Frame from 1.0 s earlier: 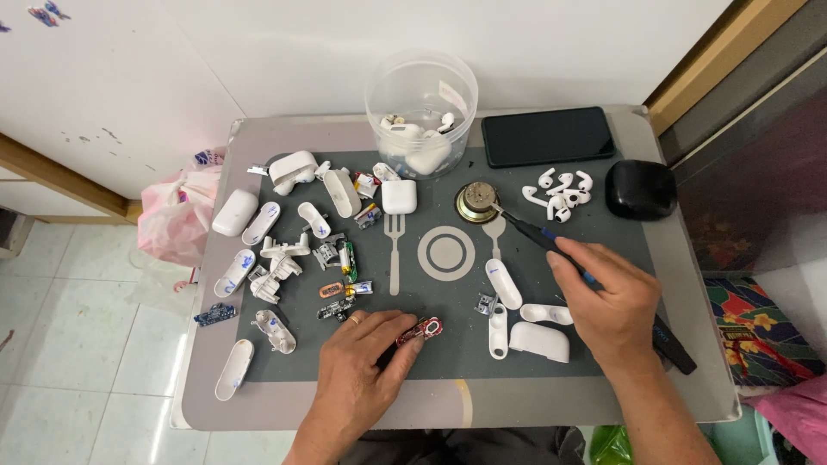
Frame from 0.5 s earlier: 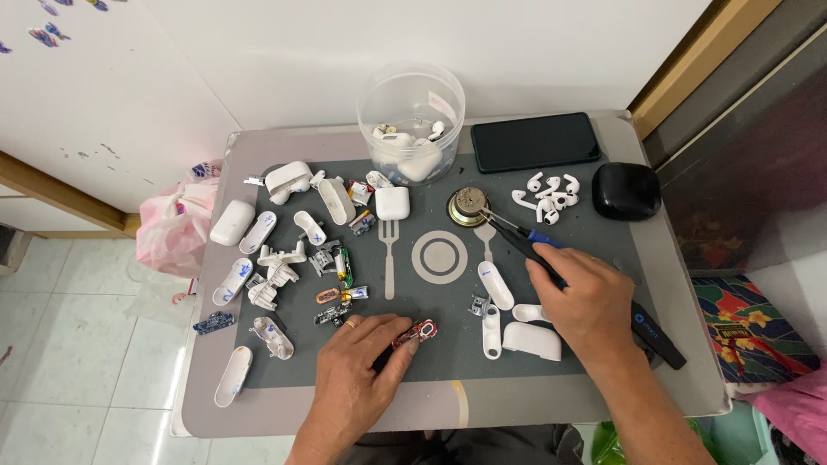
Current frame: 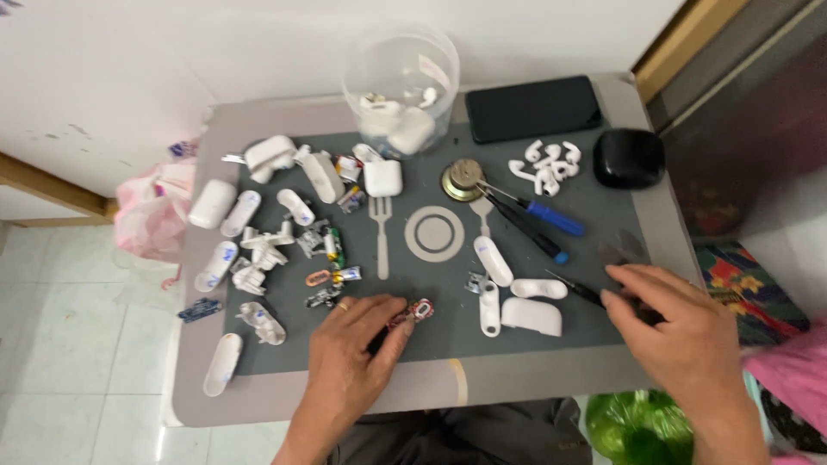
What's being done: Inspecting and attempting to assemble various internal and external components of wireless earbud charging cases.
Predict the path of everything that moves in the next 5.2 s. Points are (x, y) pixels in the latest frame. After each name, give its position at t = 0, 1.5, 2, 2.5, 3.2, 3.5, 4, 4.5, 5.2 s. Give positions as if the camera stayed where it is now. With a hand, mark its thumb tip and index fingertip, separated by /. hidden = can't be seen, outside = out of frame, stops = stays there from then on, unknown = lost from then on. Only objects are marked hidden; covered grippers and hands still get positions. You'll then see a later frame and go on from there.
black precision screwdriver with silver rings: (601, 300) (621, 327) (716, 342) (658, 302) (533, 129) (532, 132) (531, 134) (531, 133) (490, 278)
small white oblong case lid shell: (539, 288) (585, 271) (533, 262) (522, 282) (522, 282) (522, 282) (522, 282) (522, 282) hidden
left hand: (410, 322)/(405, 305) (478, 329)/(467, 302) (505, 292)/(534, 285) (436, 329)/(422, 296) (433, 314)/(420, 296) (432, 312)/(424, 297) (433, 315)/(423, 298) (433, 314)/(421, 296) (419, 316)/(409, 296)
right hand: (608, 297)/(607, 274) (628, 341)/(619, 317) (717, 342)/(718, 322) (644, 305)/(646, 255) (525, 115)/(532, 82) (523, 119)/(528, 83) (518, 122)/(521, 87) (524, 121)/(531, 83) (467, 259)/(481, 226)

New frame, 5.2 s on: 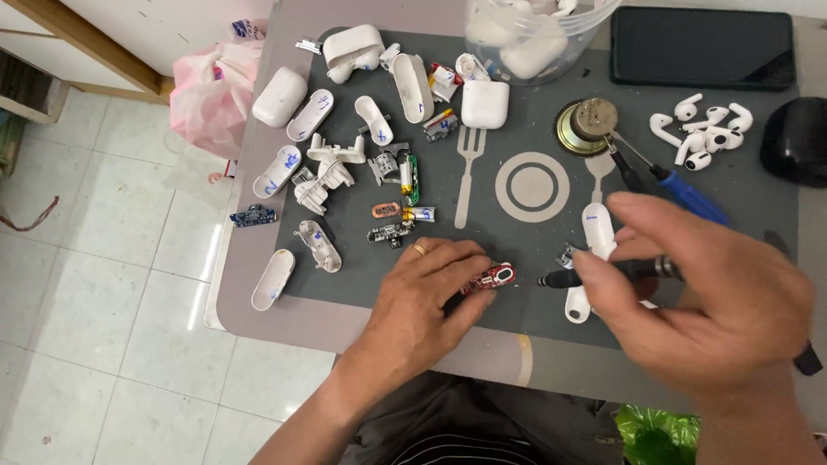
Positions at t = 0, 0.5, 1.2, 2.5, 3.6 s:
black precision screwdriver with silver rings: (614, 271) (588, 279) (584, 281) (591, 292) (569, 299)
right hand: (584, 240)/(624, 204) (558, 242)/(579, 227) (546, 251)/(569, 229) (567, 274)/(592, 255) (532, 290)/(551, 272)

